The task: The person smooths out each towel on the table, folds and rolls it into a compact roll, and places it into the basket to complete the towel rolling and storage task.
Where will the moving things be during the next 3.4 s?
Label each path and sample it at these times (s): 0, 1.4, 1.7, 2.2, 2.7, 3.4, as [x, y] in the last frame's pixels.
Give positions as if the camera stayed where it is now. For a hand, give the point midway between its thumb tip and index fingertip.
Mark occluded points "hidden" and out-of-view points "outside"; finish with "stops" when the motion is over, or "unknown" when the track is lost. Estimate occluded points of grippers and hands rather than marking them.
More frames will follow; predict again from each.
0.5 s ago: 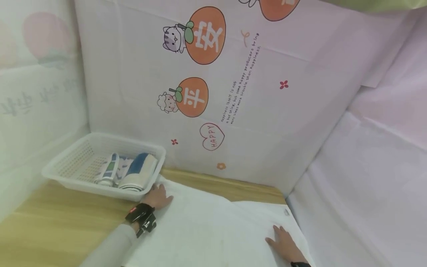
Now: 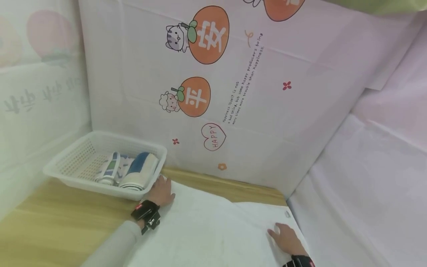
white towel: [219, 234] [216, 226] [215, 227] [211, 228] [211, 231] [214, 232]
left hand: [174, 187] [173, 188] [179, 186] [179, 180] [174, 177] [174, 174]
right hand: [275, 227] [263, 208] [266, 211] [277, 217] [288, 219] [298, 213]

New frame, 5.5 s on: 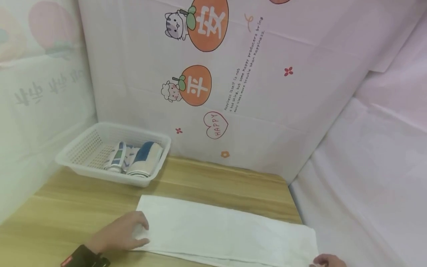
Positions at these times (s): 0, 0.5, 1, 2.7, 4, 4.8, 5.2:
white towel: [225, 231] [224, 227] [224, 218] [225, 222] [230, 221] [206, 214] [203, 215]
left hand: [153, 234] [163, 215] unknown

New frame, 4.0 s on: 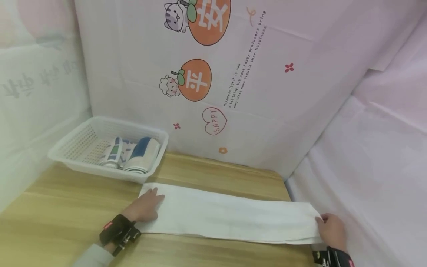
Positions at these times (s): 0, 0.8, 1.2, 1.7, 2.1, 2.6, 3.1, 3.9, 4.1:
white towel: [228, 217] [205, 211] [201, 211] [203, 212] [194, 209] [188, 210] [194, 208] [207, 200] [206, 203]
left hand: [164, 205] [220, 208] [210, 214] [211, 201] [168, 184] [152, 198] [182, 211] [192, 190] [191, 185]
right hand: [324, 217] [227, 202] [206, 217] [239, 212] [234, 216] [226, 221] [233, 224] [239, 221] [234, 232]

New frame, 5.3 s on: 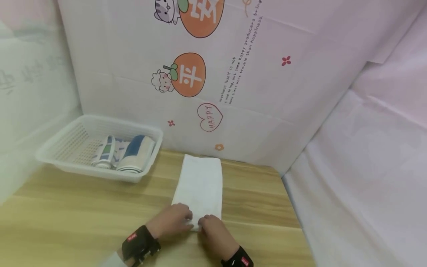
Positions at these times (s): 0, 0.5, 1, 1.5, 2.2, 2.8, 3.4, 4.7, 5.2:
white towel: [199, 191] [196, 194] [197, 193] [195, 194] [195, 199] [195, 197] [192, 199] [192, 203] [194, 202]
left hand: [195, 222] [190, 221] [192, 221] [192, 213] [191, 214] [194, 207] [193, 200] stops
right hand: [205, 230] [206, 222] [203, 221] [207, 221] [206, 215] [207, 206] [207, 205] [202, 203] [202, 202]

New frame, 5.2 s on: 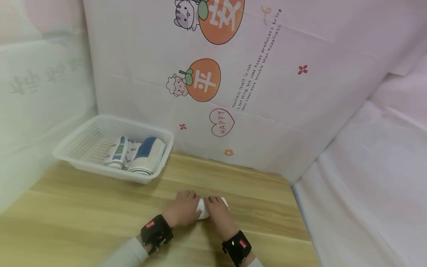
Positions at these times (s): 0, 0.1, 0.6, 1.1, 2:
white towel: [202, 208] [203, 208] [202, 207] [187, 187] [109, 131]
left hand: [204, 207] [206, 209] [204, 210] [188, 190] [108, 132]
right hand: [210, 208] [210, 208] [208, 206] [194, 184] [147, 176]

